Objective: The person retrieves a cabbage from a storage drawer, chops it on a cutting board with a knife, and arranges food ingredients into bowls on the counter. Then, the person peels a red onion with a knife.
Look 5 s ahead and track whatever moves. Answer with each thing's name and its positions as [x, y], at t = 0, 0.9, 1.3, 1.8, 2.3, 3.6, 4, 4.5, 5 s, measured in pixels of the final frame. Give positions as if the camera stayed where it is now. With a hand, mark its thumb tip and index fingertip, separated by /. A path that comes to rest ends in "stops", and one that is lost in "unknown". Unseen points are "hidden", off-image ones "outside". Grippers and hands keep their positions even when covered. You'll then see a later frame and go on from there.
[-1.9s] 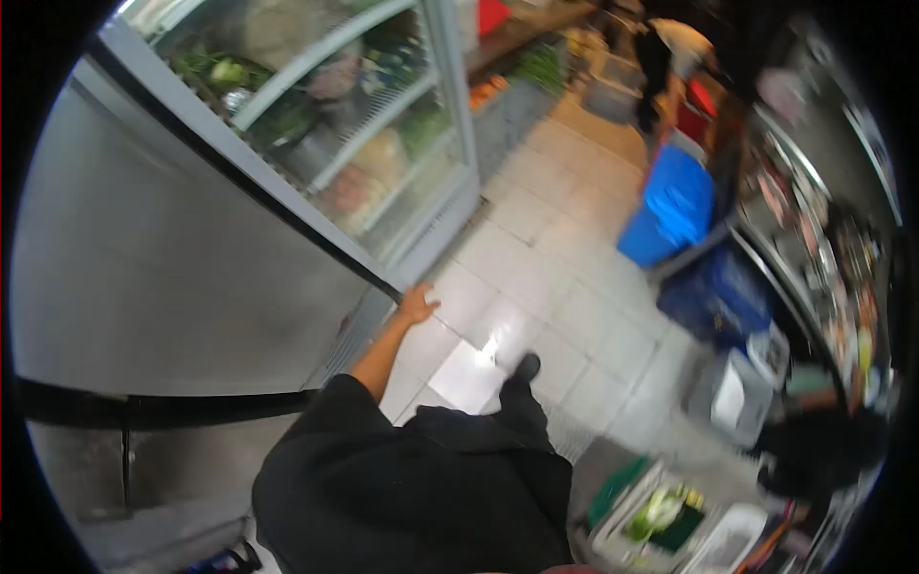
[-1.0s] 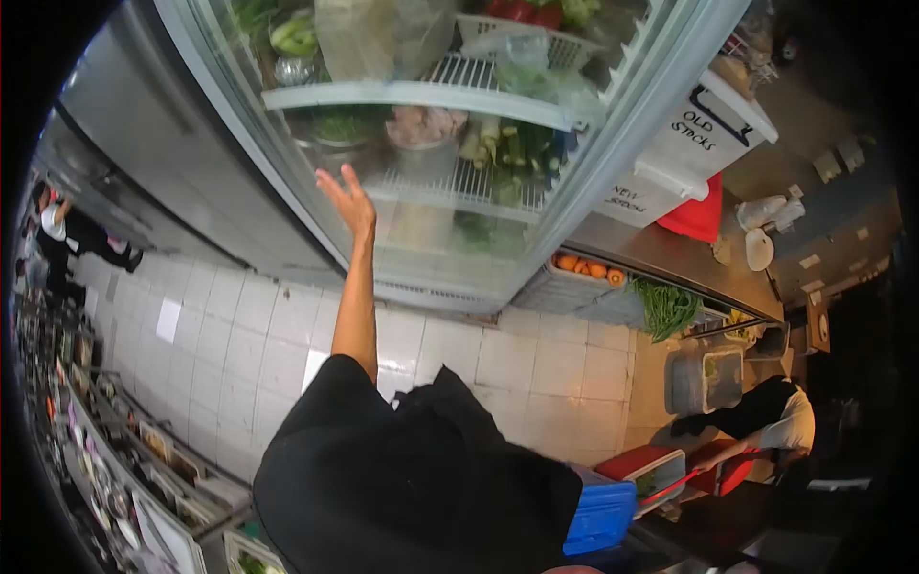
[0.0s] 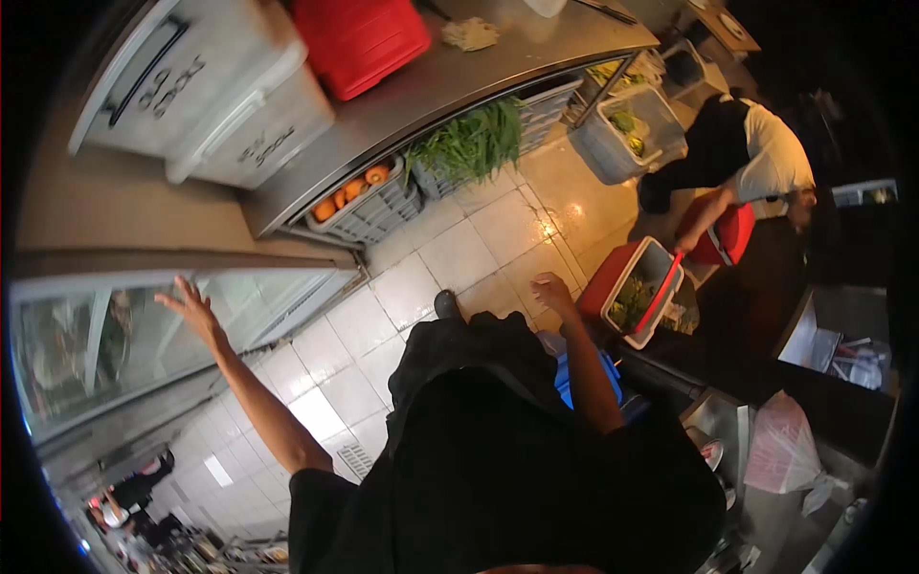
white basket of carrots: [352, 197] [354, 199] [351, 196] [383, 234] [411, 275] stops
gray plastic storage crate: [376, 221] [376, 221] [362, 231] [343, 209] [376, 230] stops
large pale green cabbage: hidden hidden hidden hidden [390, 211] [396, 212] [440, 186] [342, 397] [328, 514]
left hand: [178, 274]/[159, 294] [347, 199]/[351, 204] [352, 200]/[357, 213] [397, 261]/[398, 269] [426, 313]/[425, 315] [384, 205]/[351, 212] [356, 256]/[340, 260] [287, 459]/[287, 417] [304, 498]/[311, 473]
right hand: [528, 279]/[534, 275] [590, 233]/[590, 231] [589, 247]/[590, 243] [537, 262]/[536, 258] [378, 219]/[381, 192] [385, 181]/[373, 192] [400, 177]/[374, 188] [291, 401]/[265, 380] [306, 514]/[282, 491]

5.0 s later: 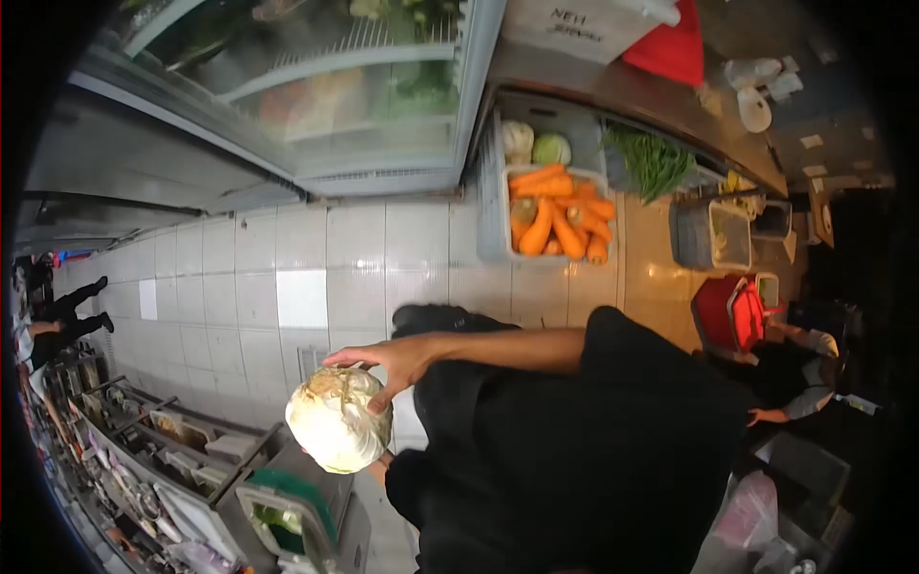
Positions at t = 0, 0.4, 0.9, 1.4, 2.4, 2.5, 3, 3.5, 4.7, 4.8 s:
large pale green cabbage: [339, 419] [360, 474] [386, 436] [417, 417] [535, 145] [553, 160] stops
left hand: [330, 384]/[354, 354] [331, 397]/[354, 378] [361, 430]/[380, 423] [387, 402]/[404, 401] [526, 125]/[527, 136] [528, 144]/[518, 151] [552, 158]/[542, 165] [486, 251]/[485, 257] [520, 250]/[532, 262] [521, 247]/[531, 264]
right hand: [374, 408]/[330, 358] [459, 347]/[456, 331] [576, 307]/[575, 310] [583, 286]/[579, 293] [617, 308]/[612, 312] [611, 310]/[604, 312] [580, 247]/[567, 257] [592, 167]/[593, 160] [573, 173]/[577, 164] [571, 173]/[578, 166]

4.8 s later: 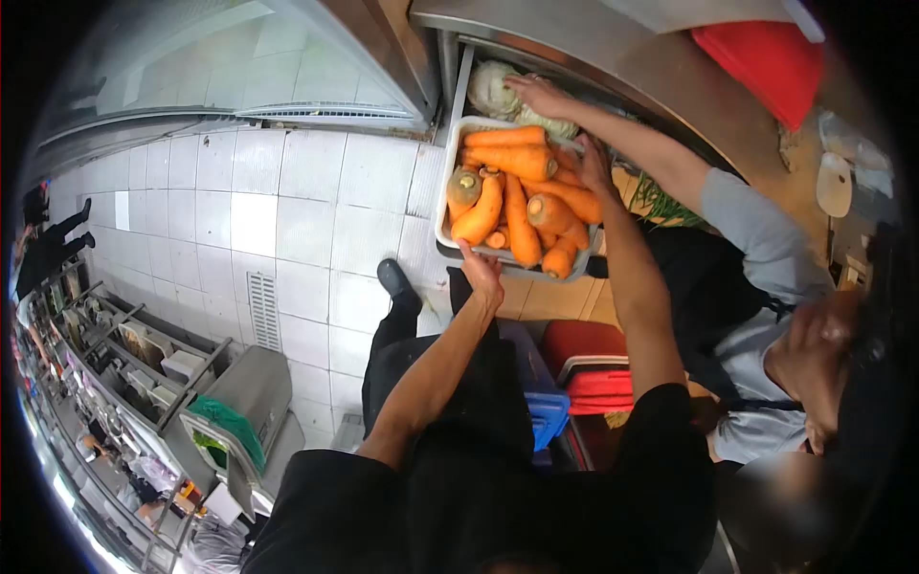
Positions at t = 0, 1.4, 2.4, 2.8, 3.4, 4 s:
white basket of carrots: [520, 197] [487, 196] [487, 196] [487, 196] hidden hidden
smaller whitish cabbage: [494, 89] [500, 89] [445, 155] [193, 388] [128, 440] [143, 449]
outer cabbage leaf: hidden hidden hidden hidden [151, 445] [228, 457]
left hand: [456, 235]/[477, 247] [400, 254]/[396, 257] [278, 316]/[286, 297] [165, 412]/[167, 383] [128, 472]/[129, 464] [212, 493]/[224, 499]
right hand: [562, 144]/[576, 137] [484, 82]/[491, 47] [436, 161]/[422, 133] [160, 391]/[168, 377] [106, 430]/[126, 444] [127, 451]/[142, 454]

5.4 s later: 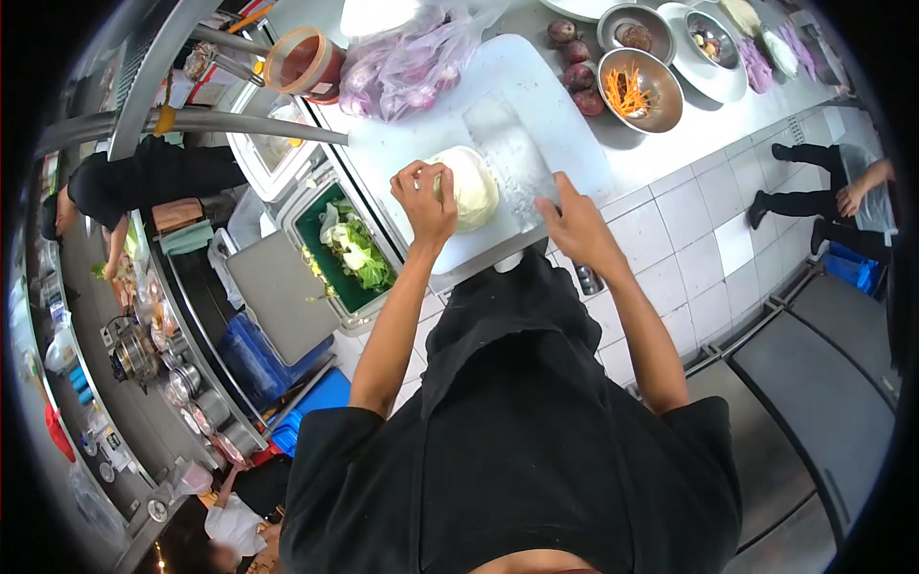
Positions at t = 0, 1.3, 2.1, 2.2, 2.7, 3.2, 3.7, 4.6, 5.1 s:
smaller whitish cabbage: [459, 189] [451, 186] [447, 193] [445, 193] [386, 168] stops
steel cleaver: [520, 169] [477, 169] [478, 187] [480, 184] [580, 178] [547, 180] [551, 164] [574, 158] [580, 165]
cut portion of cabbage: hidden hidden hidden hidden [484, 198] [460, 192] [453, 186] [529, 144] [525, 156]
left hand: [448, 170]/[442, 166] [451, 176]/[447, 171] [464, 190]/[441, 173] [465, 193]/[436, 173] [471, 181]/[503, 171] [445, 208]/[450, 185] [441, 190]/[442, 173] [525, 163]/[528, 130] [510, 167]/[525, 142]
right hand: [542, 195]/[555, 179] [493, 213]/[506, 193] [496, 242]/[506, 207] [500, 234]/[511, 201] [590, 217]/[605, 197] [566, 229]/[576, 208] [568, 216]/[579, 200] [590, 204]/[602, 186] [595, 212]/[607, 196]

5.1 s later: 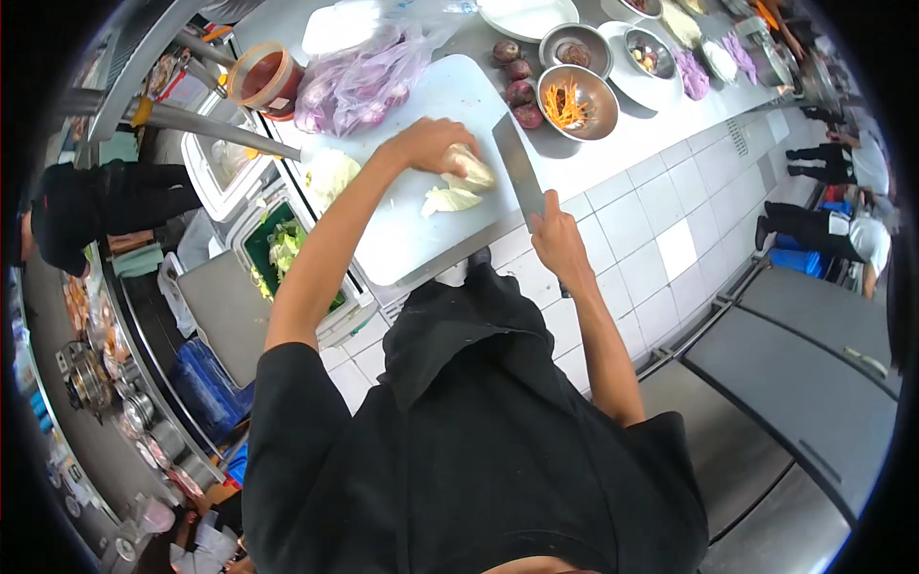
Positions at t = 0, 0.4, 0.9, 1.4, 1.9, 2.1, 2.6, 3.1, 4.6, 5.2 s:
steel cleaver: [520, 172] [506, 169] [509, 164] [501, 167] [496, 173] [493, 170] [487, 165] [484, 157] [473, 145] [465, 143]
left hand: [454, 177]/[468, 154] [443, 166]/[464, 144] [469, 147]/[479, 137] [471, 156]/[474, 146] [472, 155]/[476, 146] [472, 154]/[475, 147] [462, 148]/[464, 141] [468, 143]/[468, 136] [456, 146]/[460, 132] [456, 146]/[457, 131]
right hand: [536, 215]/[546, 199] [526, 211]/[535, 190] [522, 210]/[533, 192] [523, 235]/[527, 220] [518, 241]/[521, 224] [510, 231]/[514, 213] [511, 230]/[514, 208] [503, 212]/[512, 194] [494, 198]/[504, 185] [485, 190]/[492, 171]

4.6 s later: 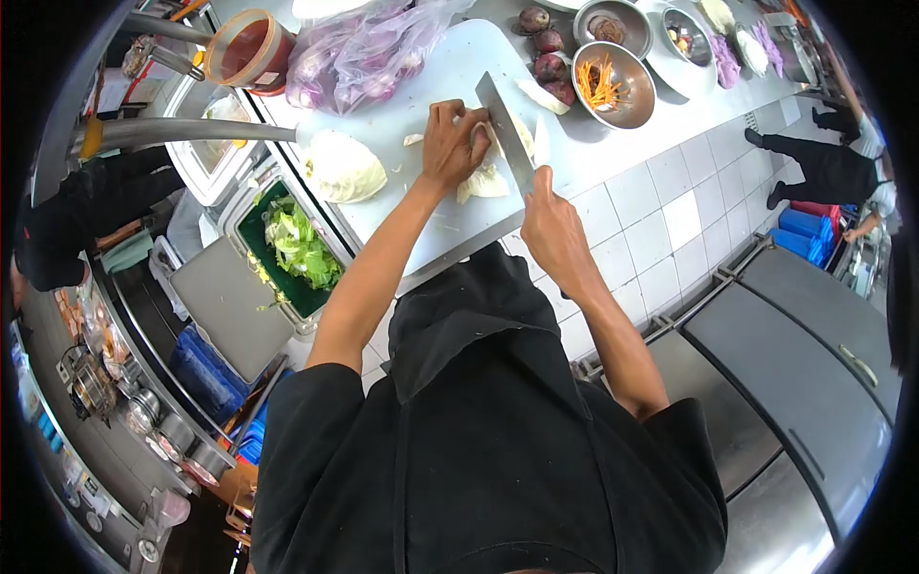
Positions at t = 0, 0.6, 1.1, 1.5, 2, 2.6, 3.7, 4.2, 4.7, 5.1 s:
steel cleaver: [507, 135] [493, 127] [498, 127] [489, 123] [495, 113] [598, 191] [543, 168] [673, 120] [577, 197] [597, 185]
cut portion of cabbage: [485, 141] [490, 137] [482, 137] [480, 132] [477, 134] [500, 125] [533, 141] [630, 99] stops
left hand: [482, 129]/[487, 114] [482, 128]/[484, 112] [475, 126]/[475, 111] [477, 124]/[476, 109] [473, 120]/[467, 107] [371, 216]/[357, 198] [557, 144]/[539, 120] [560, 64]/[538, 37] [515, 137]/[499, 108] [627, 118]/[626, 100]
right hand: [529, 197]/[541, 184] [514, 182]/[524, 161] [535, 198]/[538, 168] [522, 182]/[524, 156] [519, 158]/[530, 136] [596, 225]/[610, 217] [543, 202]/[561, 188] [671, 164]/[684, 154] [575, 229]/[582, 223] [593, 196]/[607, 187]

